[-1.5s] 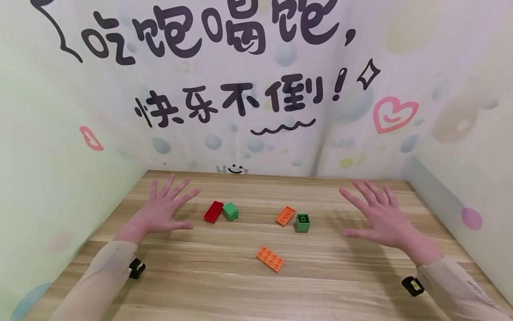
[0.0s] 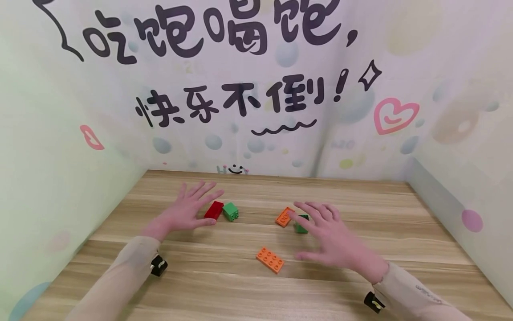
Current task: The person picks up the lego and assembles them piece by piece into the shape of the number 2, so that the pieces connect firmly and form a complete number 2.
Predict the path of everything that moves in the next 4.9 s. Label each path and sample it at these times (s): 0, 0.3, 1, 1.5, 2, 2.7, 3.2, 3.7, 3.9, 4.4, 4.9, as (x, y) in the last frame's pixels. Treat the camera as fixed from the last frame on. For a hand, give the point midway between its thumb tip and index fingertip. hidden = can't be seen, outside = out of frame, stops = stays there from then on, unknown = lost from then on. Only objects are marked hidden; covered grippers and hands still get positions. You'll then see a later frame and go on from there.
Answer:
left hand: (220, 206) (225, 209) (233, 212) (234, 212) (235, 212) (234, 212) (233, 214) stops
right hand: (290, 235) (282, 241) (270, 254) (269, 258) (269, 261) (269, 262) (271, 260) (272, 256) stops

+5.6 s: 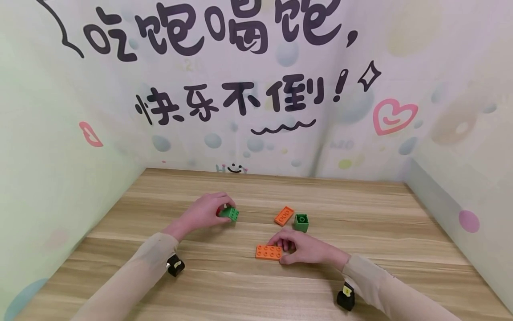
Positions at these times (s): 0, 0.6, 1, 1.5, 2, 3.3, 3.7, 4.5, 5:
square green lego brick: (230, 214) (234, 216) (240, 218) (246, 221) (249, 223) (257, 231) (262, 233) stops
left hand: (233, 214) (235, 217) (240, 218) (246, 221) (249, 223) (258, 230) (262, 232) stops

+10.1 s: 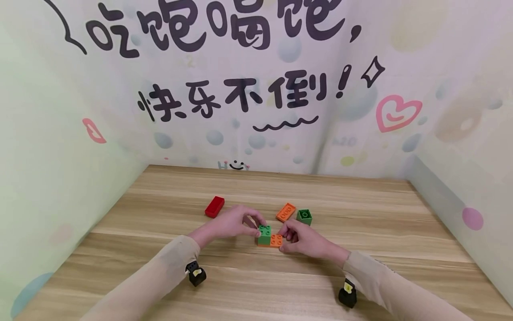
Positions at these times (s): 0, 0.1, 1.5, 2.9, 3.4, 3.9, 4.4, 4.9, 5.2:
left hand: (262, 231) (263, 231) (265, 230) (233, 210) (221, 209) (217, 209) (217, 207) (217, 201) (218, 199)

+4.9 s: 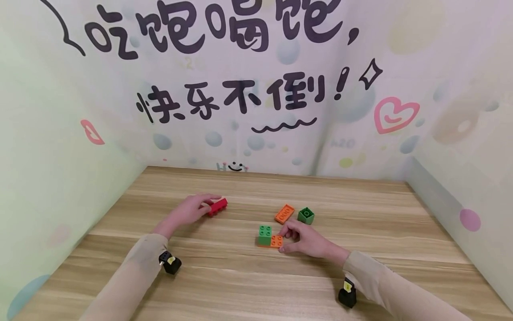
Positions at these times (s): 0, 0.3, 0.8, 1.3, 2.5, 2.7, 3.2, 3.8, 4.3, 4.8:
flat red lego plate: (217, 207) (218, 207) (219, 206) (222, 208) (224, 208) (225, 209) (231, 210) (241, 205) (250, 208) (258, 209)
left hand: (215, 203) (217, 200) (221, 206) (221, 205) (224, 209) (224, 210) (230, 210) (240, 206) (249, 209) (257, 211)

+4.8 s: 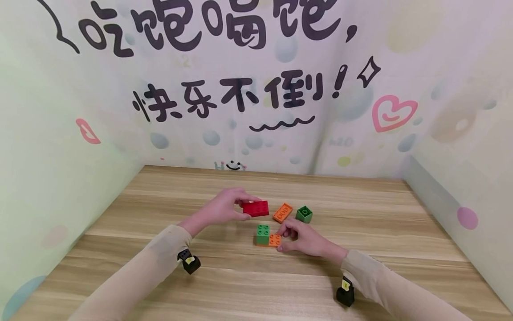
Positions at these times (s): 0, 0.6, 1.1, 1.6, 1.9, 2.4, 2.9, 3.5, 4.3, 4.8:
flat red lego plate: (256, 209) (263, 213) (267, 218) (269, 222) (270, 223) stops
left hand: (255, 210) (262, 214) (265, 218) (267, 222) stops

